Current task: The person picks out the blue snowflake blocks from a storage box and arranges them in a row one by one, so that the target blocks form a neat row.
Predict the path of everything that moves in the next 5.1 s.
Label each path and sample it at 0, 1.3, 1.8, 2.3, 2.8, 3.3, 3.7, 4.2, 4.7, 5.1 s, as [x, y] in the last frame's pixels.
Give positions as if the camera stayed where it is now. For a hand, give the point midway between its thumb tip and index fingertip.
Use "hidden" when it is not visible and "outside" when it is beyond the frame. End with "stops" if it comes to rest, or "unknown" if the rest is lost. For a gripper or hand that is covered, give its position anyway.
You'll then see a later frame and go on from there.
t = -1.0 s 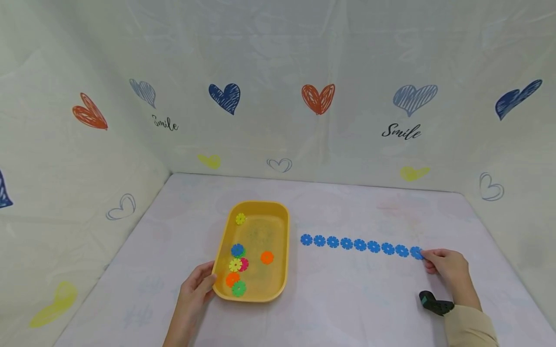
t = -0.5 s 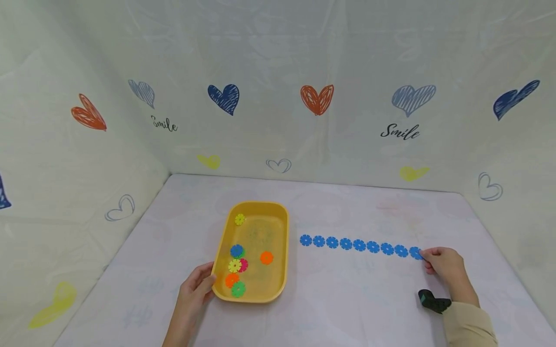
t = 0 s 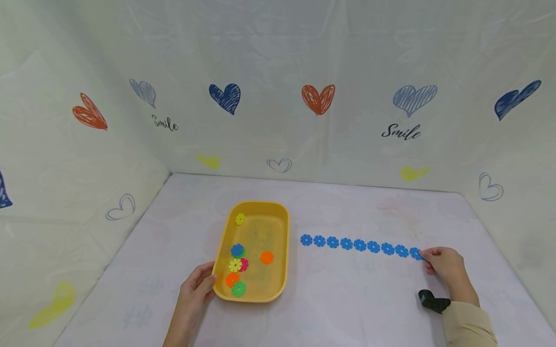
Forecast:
right hand: [426, 258] [427, 251] [397, 239] [341, 232] [284, 232] [249, 238] [235, 248] [233, 252] stops

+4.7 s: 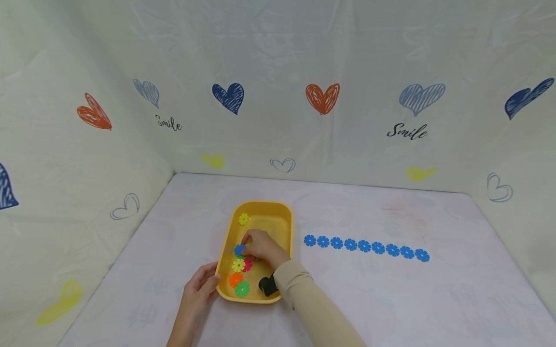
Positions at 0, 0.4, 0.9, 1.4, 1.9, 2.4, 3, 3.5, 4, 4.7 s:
blue snowflake block: [241, 251] [240, 252] [241, 251] [243, 248] [246, 247] [251, 243] [257, 231] [288, 227] [328, 230] [391, 243]
right hand: [237, 252] [238, 254] [241, 257] [246, 252] [250, 249] [254, 247] [261, 239] [290, 231] [333, 234] [396, 247]

